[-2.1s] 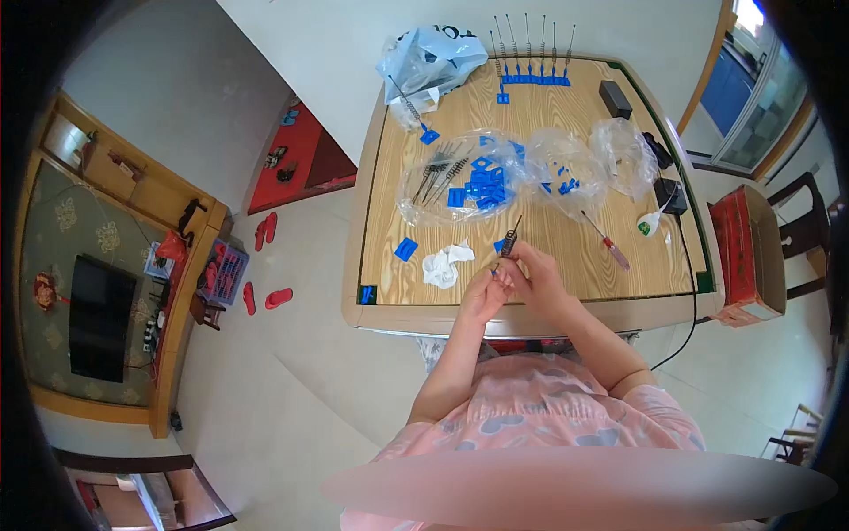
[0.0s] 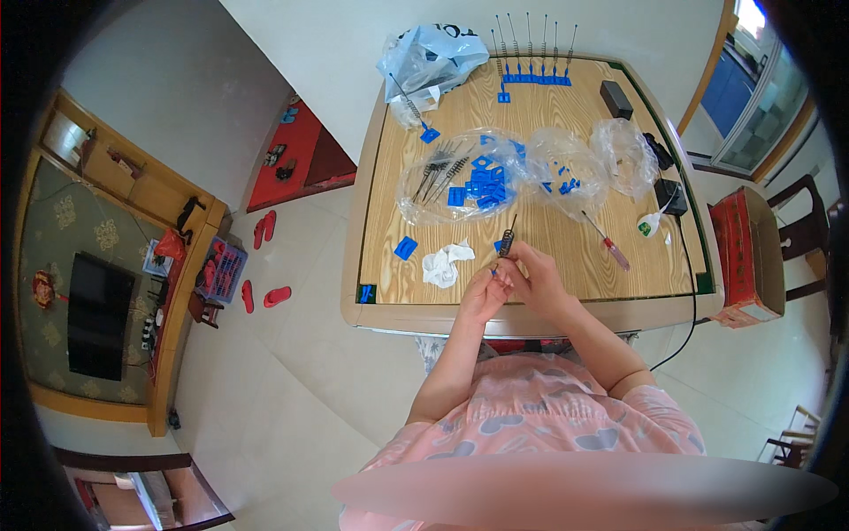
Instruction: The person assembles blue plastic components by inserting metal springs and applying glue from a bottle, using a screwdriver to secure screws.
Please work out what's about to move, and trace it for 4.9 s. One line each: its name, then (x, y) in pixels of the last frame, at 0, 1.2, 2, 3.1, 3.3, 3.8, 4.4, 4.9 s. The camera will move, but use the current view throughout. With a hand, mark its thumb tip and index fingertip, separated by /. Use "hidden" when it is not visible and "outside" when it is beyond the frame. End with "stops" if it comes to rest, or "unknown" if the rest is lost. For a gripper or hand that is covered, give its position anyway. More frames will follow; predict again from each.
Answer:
black metal spring rod with blue tip: (507, 243) (504, 243) (504, 242) (507, 242) (507, 241) (504, 243) (505, 240) (528, 241)
left hand: (488, 266)/(498, 275) (487, 266)/(497, 275) (487, 266)/(497, 276) (486, 266)/(496, 277) (486, 265)/(496, 276) (486, 266)/(496, 275) (482, 263)/(497, 268) (494, 264)/(511, 256)
right hand: (504, 264)/(508, 259) (503, 264)/(508, 259) (503, 264)/(507, 259) (504, 262)/(509, 257) (504, 263)/(509, 258) (503, 263)/(509, 258) (505, 260)/(507, 253) (522, 255)/(525, 248)

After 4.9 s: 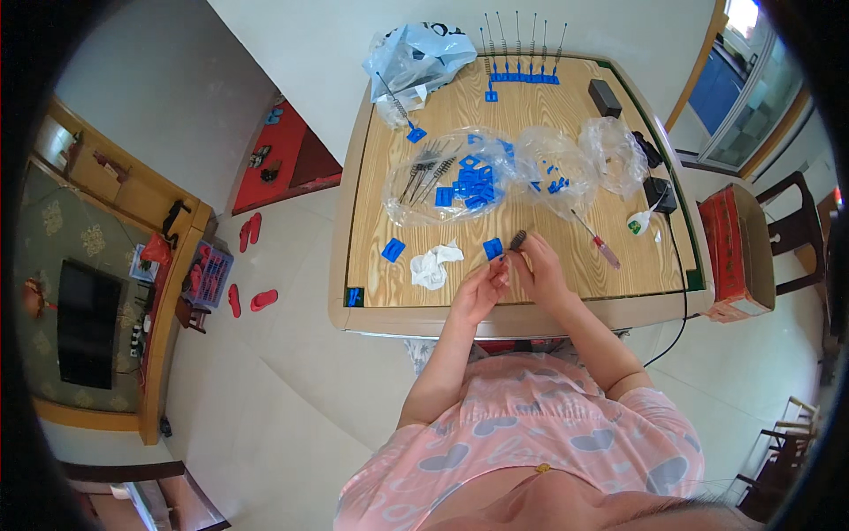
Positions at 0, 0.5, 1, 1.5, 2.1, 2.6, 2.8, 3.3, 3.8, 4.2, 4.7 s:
black metal spring rod with blue tip: (517, 242) (552, 239) (555, 233) (541, 223) (547, 225) (550, 222) stops
left hand: (483, 265)/(501, 257) (515, 269)/(535, 256) stops
right hand: (512, 256)/(515, 249) (543, 251)/(545, 246) (545, 249)/(545, 244) (538, 242)/(539, 236) (540, 244)/(542, 239) stops

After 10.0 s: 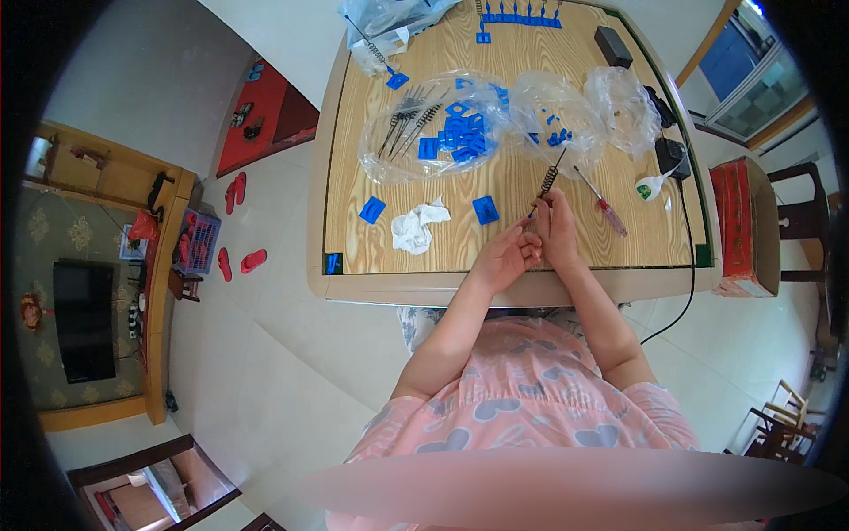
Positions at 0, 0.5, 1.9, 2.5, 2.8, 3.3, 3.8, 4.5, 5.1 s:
black metal spring rod with blue tip: (548, 179) (548, 179) (547, 177) (554, 214) (526, 223) (499, 143) (446, 115) (488, 115) (493, 122)
left hand: (512, 227)/(533, 218) (512, 226)/(533, 219) (512, 226)/(532, 217) (495, 225)/(503, 178) (478, 213)/(466, 157) (458, 195)/(455, 161) (455, 194)/(456, 171) (469, 202)/(465, 194) (472, 208)/(466, 200)
right hand: (540, 203)/(541, 197) (540, 203)/(541, 197) (539, 201)/(541, 197) (525, 200)/(528, 190) (498, 200)/(500, 190) (482, 170)/(488, 161) (458, 164)/(468, 154) (482, 178)/(491, 170) (486, 183)/(499, 173)

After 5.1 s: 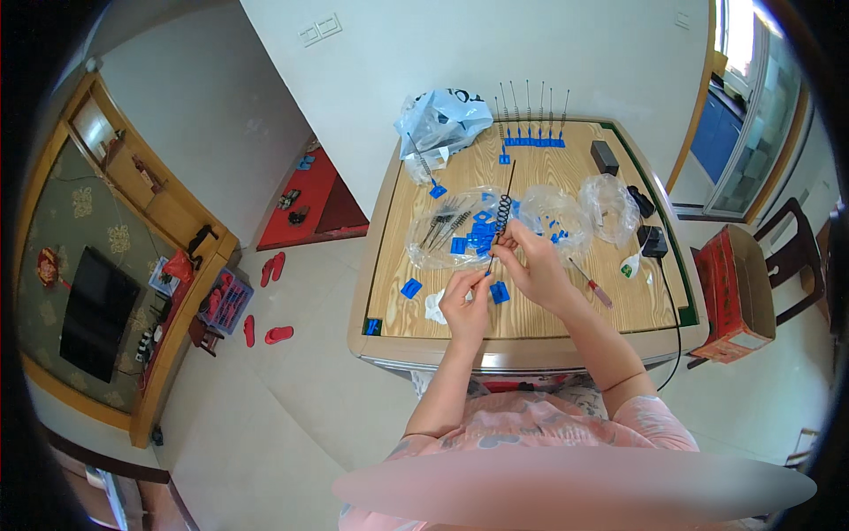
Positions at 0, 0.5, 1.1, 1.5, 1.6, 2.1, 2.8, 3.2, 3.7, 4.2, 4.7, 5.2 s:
black metal spring rod with blue tip: (503, 215) (519, 265) (533, 274) (540, 281) (540, 280) (554, 264) (544, 241) (537, 251) (526, 240) (529, 244) (531, 246) (548, 254)
left hand: (488, 277)/(485, 271) (508, 287)/(509, 280) (527, 307)/(525, 297) (528, 314)/(526, 301) (527, 314)/(526, 300) (515, 295)/(511, 285) (486, 291)/(483, 285) (486, 292)/(483, 285) (493, 293)/(490, 285) (495, 295)/(493, 289) (497, 298)/(495, 293) (517, 305)/(516, 298)
right hand: (497, 251)/(505, 245) (521, 275)/(526, 270) (537, 288)/(542, 286) (540, 293)/(544, 290) (540, 292)/(545, 289) (547, 272)/(546, 274) (519, 261)/(521, 257) (511, 272)/(515, 266) (507, 266)/(515, 262) (510, 266)/(518, 265) (513, 270)/(521, 269) (531, 279)/(540, 276)

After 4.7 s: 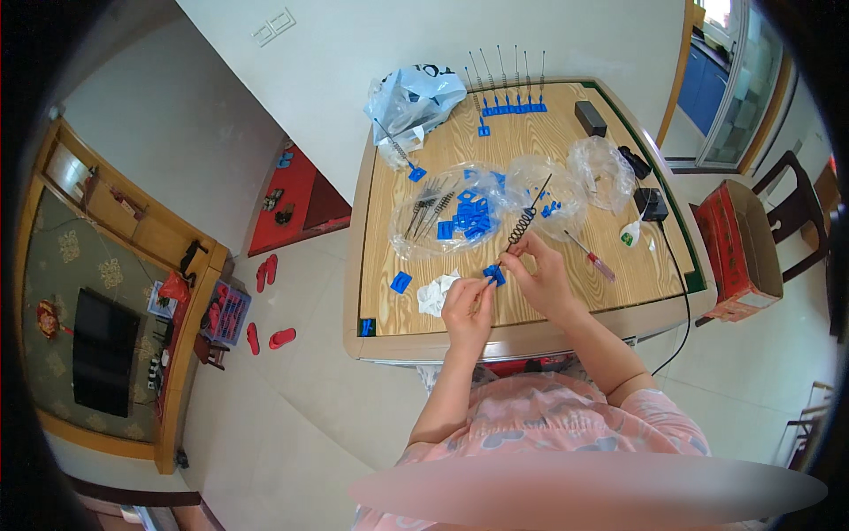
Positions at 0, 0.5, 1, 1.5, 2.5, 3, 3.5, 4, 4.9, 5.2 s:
black metal spring rod with blue tip: (521, 227) (541, 233) (546, 234) (535, 244) (520, 259) (533, 249) (542, 256) (546, 265) stops
left hand: (492, 286)/(488, 282) (513, 290)/(512, 284) (511, 294)/(509, 289) (513, 308)/(507, 303) (496, 308)/(491, 306) (533, 289)/(529, 281) (533, 285)/(530, 276) (530, 286)/(529, 280) stops
right hand: (504, 257)/(513, 255) (525, 263)/(535, 259) (526, 267)/(534, 265) (524, 278)/(528, 272) (508, 289)/(511, 279) (537, 272)/(538, 264) (543, 270)/(544, 264) (544, 275)/(544, 269) stops

